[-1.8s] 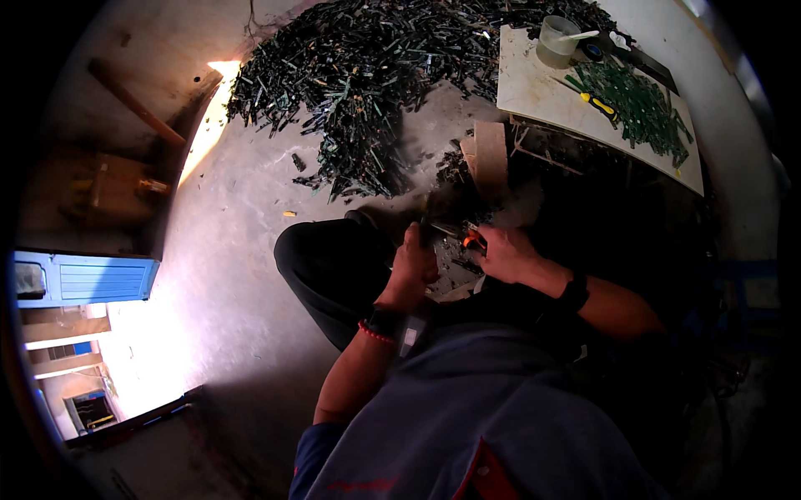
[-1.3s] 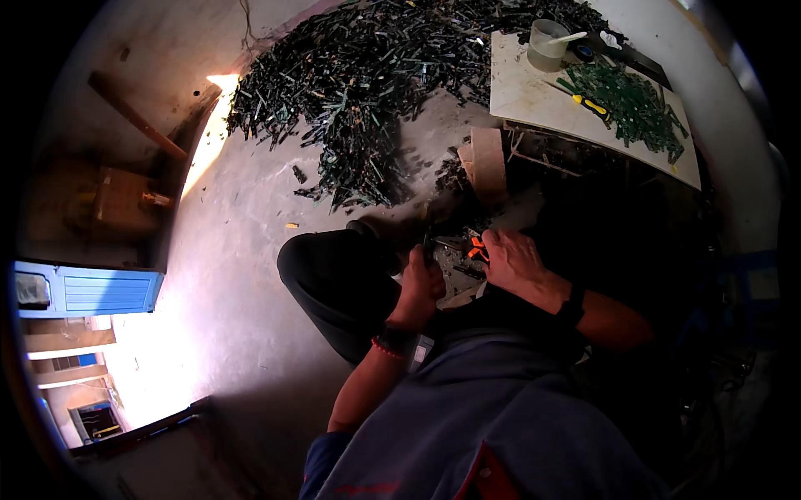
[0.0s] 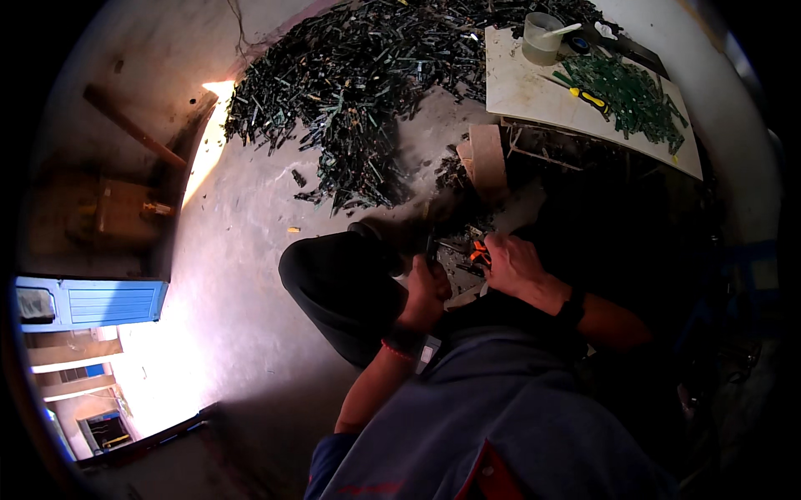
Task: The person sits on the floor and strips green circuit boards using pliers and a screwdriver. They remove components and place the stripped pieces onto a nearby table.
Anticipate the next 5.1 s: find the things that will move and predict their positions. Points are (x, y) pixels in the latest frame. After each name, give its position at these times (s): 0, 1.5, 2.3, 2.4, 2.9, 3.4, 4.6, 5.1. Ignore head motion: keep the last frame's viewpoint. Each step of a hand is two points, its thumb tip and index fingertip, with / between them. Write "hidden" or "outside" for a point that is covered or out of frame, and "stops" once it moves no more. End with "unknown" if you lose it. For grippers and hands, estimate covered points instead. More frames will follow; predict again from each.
orange-handled pliers: (476, 252) (462, 269) (479, 245) (468, 262) (485, 256) (484, 261) (458, 282) (462, 279)
narrow dark circuit board strip: (429, 249) (424, 250) (430, 244) (427, 245) (438, 244) (444, 241) (430, 230) (430, 228)
left hand: (424, 250)/(431, 270) (413, 255)/(429, 272) (420, 252)/(433, 264) (418, 248)/(432, 259) (426, 245)/(435, 266) (427, 241)/(435, 271) (430, 235)/(444, 248) (421, 235)/(444, 238)
right hand: (485, 262)/(493, 249) (461, 291)/(465, 283) (477, 271)/(485, 262) (465, 286)/(475, 283) (489, 265)/(497, 255) (487, 277)/(498, 269) (472, 289)/(468, 315) (469, 279)/(472, 310)

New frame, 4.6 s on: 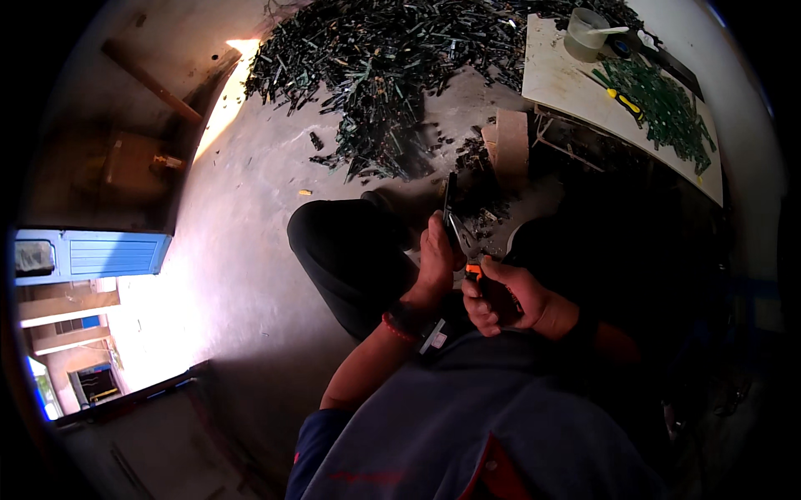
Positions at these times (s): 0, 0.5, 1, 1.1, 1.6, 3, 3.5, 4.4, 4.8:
orange-handled pliers: (472, 265) (477, 262) (482, 250) (470, 261) (508, 237) (506, 258) (514, 244) (504, 274) (493, 274)
narrow dark circuit board strip: (448, 207) (448, 207) (450, 202) (443, 204) (455, 224) (472, 219) (471, 216) (462, 228) (458, 223)
left hand: (447, 213)/(459, 228) (437, 212)/(460, 218) (441, 215)/(458, 223) (441, 216)/(458, 219) (441, 219)/(459, 257) (454, 218)/(465, 242) (457, 223)/(466, 251) (451, 225)/(455, 248) (462, 217)/(473, 228)
right hand: (486, 274)/(478, 301) (484, 263)/(483, 296) (477, 259)/(482, 283) (473, 263)/(472, 289) (511, 251)/(524, 234) (501, 280)/(512, 287) (530, 255)/(535, 240) (500, 283)/(506, 307) (500, 270)/(498, 306)

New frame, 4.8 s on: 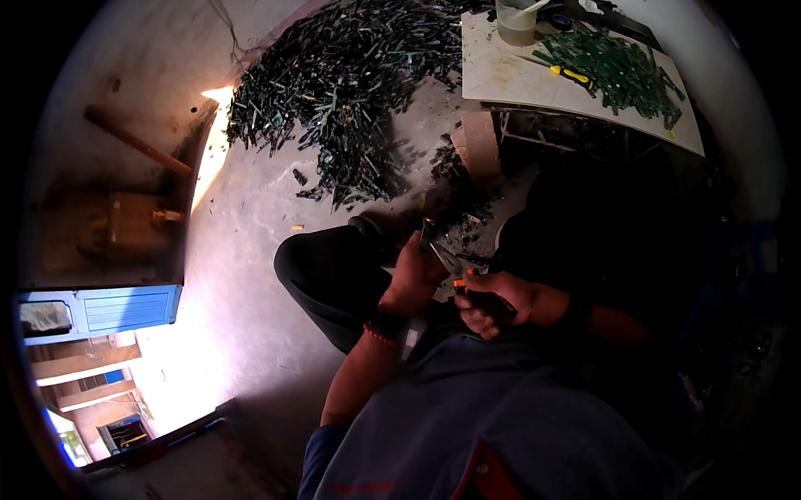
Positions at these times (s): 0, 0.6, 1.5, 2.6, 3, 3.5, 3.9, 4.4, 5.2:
orange-handled pliers: (461, 278) (467, 265) (473, 259) (473, 245) (466, 237) (468, 235) (472, 232) (479, 250) (479, 267)
narrow dark circuit board strip: (424, 234) (417, 240) (423, 241) (421, 246) (425, 249) (431, 248) (433, 246) (433, 245) (422, 251)
left hand: (427, 227)/(438, 236) (419, 247)/(424, 263) (411, 226)/(429, 254) (416, 233)/(425, 261) (418, 234)/(430, 261) (426, 240)/(439, 260) (428, 240)/(443, 259) (427, 240)/(438, 270) (416, 237)/(423, 267)
right hand: (466, 273)/(472, 306) (461, 282)/(472, 277) (472, 278)/(484, 267) (476, 252)/(481, 231) (488, 239)/(480, 219) (488, 232)/(483, 210) (492, 226)/(488, 211) (489, 260)/(497, 246) (481, 285)/(486, 301)

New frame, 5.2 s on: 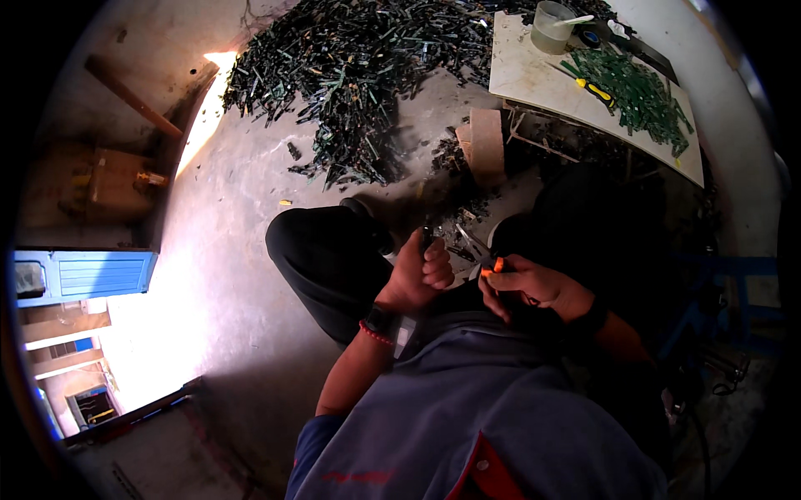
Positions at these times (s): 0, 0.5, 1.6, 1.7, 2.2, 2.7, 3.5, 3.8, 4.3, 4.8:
orange-handled pliers: (488, 262) (481, 250) (475, 243) (476, 243) (480, 269) (473, 288) (480, 258) (471, 286) (469, 282) (481, 249)
narrow dark circuit board strip: (427, 240) (430, 236) (432, 242) (432, 241) (437, 240) (439, 234) (440, 236) (425, 254) (425, 244) (436, 217)
left hand: (422, 225)/(427, 257) (424, 228)/(432, 257) (427, 232)/(440, 253) (427, 231)/(440, 253) (432, 240)/(434, 274) (440, 226)/(441, 266) (421, 226)/(429, 261) (424, 228)/(420, 258) (430, 213)/(436, 250) (413, 220)/(430, 260)
right hand: (490, 281)/(492, 298) (493, 261)/(497, 246) (488, 251)/(492, 239) (486, 254)/(494, 240) (480, 286)/(494, 299) (486, 277)/(490, 319) (483, 268)/(501, 259) (465, 301)/(489, 315) (466, 294)/(476, 311) (478, 266)/(502, 261)

